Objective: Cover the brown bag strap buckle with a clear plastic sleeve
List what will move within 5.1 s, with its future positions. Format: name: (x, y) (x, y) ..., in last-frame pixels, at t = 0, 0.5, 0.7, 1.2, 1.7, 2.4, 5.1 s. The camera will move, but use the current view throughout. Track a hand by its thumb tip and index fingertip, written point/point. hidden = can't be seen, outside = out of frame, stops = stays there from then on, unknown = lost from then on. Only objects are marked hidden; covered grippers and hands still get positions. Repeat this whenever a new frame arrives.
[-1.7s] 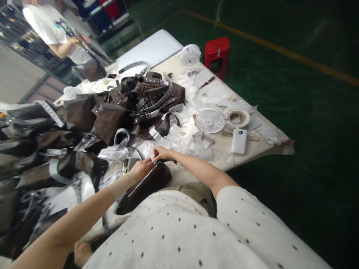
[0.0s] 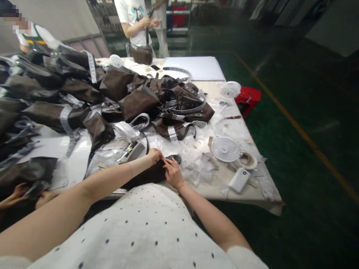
brown bag with buckle strap: (149, 175) (148, 175) (141, 173) (139, 174) (143, 171) (150, 168) hidden
left hand: (164, 151)/(164, 153) (165, 157)/(163, 153) (154, 153)/(154, 151) (113, 163)/(111, 161) (122, 177)/(119, 173) (133, 169)/(129, 156) unknown
right hand: (167, 171)/(160, 166) (163, 158)/(164, 160) (162, 157)/(164, 159) (181, 158)/(179, 165) (178, 151)/(181, 147) (187, 150)/(188, 146) (141, 149)/(142, 139)

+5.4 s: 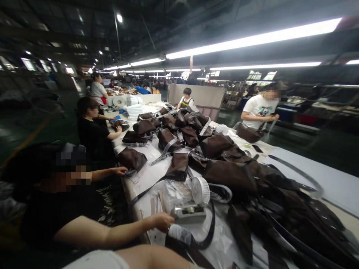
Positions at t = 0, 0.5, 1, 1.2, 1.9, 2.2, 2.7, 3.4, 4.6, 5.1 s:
brown bag with buckle strap: hidden (193, 255) outside outside outside outside outside outside outside outside

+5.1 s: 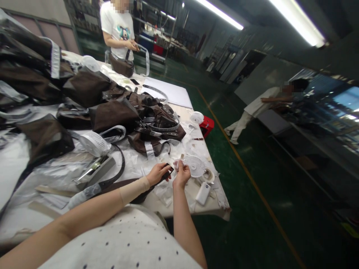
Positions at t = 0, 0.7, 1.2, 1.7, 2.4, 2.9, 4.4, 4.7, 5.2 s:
clear plastic sleeve: (175, 166) (176, 163) (175, 164) (174, 164) (172, 164) (173, 165) (177, 177) (176, 178) (178, 192)
left hand: (172, 166)/(171, 171) (169, 166)/(170, 169) (172, 171)/(170, 176) (169, 167)/(170, 168) (169, 167)/(168, 172) (169, 168)/(169, 173) (167, 181)/(168, 179) (167, 183)/(169, 179) (160, 178)/(158, 180)
right hand: (181, 160)/(180, 163) (178, 161)/(176, 164) (177, 162)/(175, 161) (174, 165)/(172, 165) (171, 167)/(175, 167) (173, 169)/(177, 168) (171, 174)/(170, 171) (167, 179)/(167, 175) (163, 187)/(161, 179)

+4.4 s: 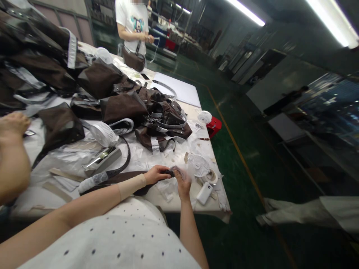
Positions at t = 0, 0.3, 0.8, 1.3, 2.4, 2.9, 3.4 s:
brown bag with buckle strap: (122, 181) (122, 180) (121, 178) (121, 178) hidden (140, 183) (128, 186)
clear plastic sleeve: (182, 174) (181, 175) (182, 189) (167, 196) hidden (176, 176) (158, 174)
left hand: (171, 177)/(172, 175) (171, 179)/(173, 175) (165, 173)/(162, 175) (161, 180)/(157, 180) unknown
right hand: (176, 171)/(175, 168) (172, 175)/(172, 171) (167, 182)/(165, 174) (168, 184)/(166, 180) (175, 164)/(173, 166) unknown

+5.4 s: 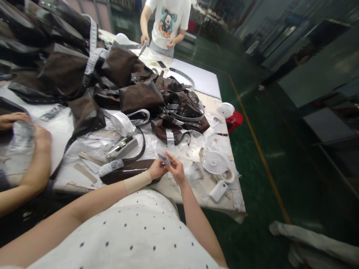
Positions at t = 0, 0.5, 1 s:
clear plastic sleeve: (164, 159) (159, 171) (148, 171)
right hand: (171, 161)/(172, 153) (168, 164)/(168, 165) (158, 175)/(156, 159)

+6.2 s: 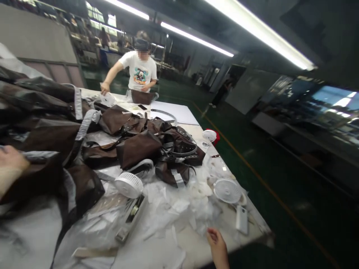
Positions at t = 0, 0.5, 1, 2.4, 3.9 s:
brown bag with wrapped strap: (139, 149) (142, 148) (145, 134) (192, 174) (163, 251)
right hand: (209, 232)/(209, 230) (187, 214)/(185, 212) unknown

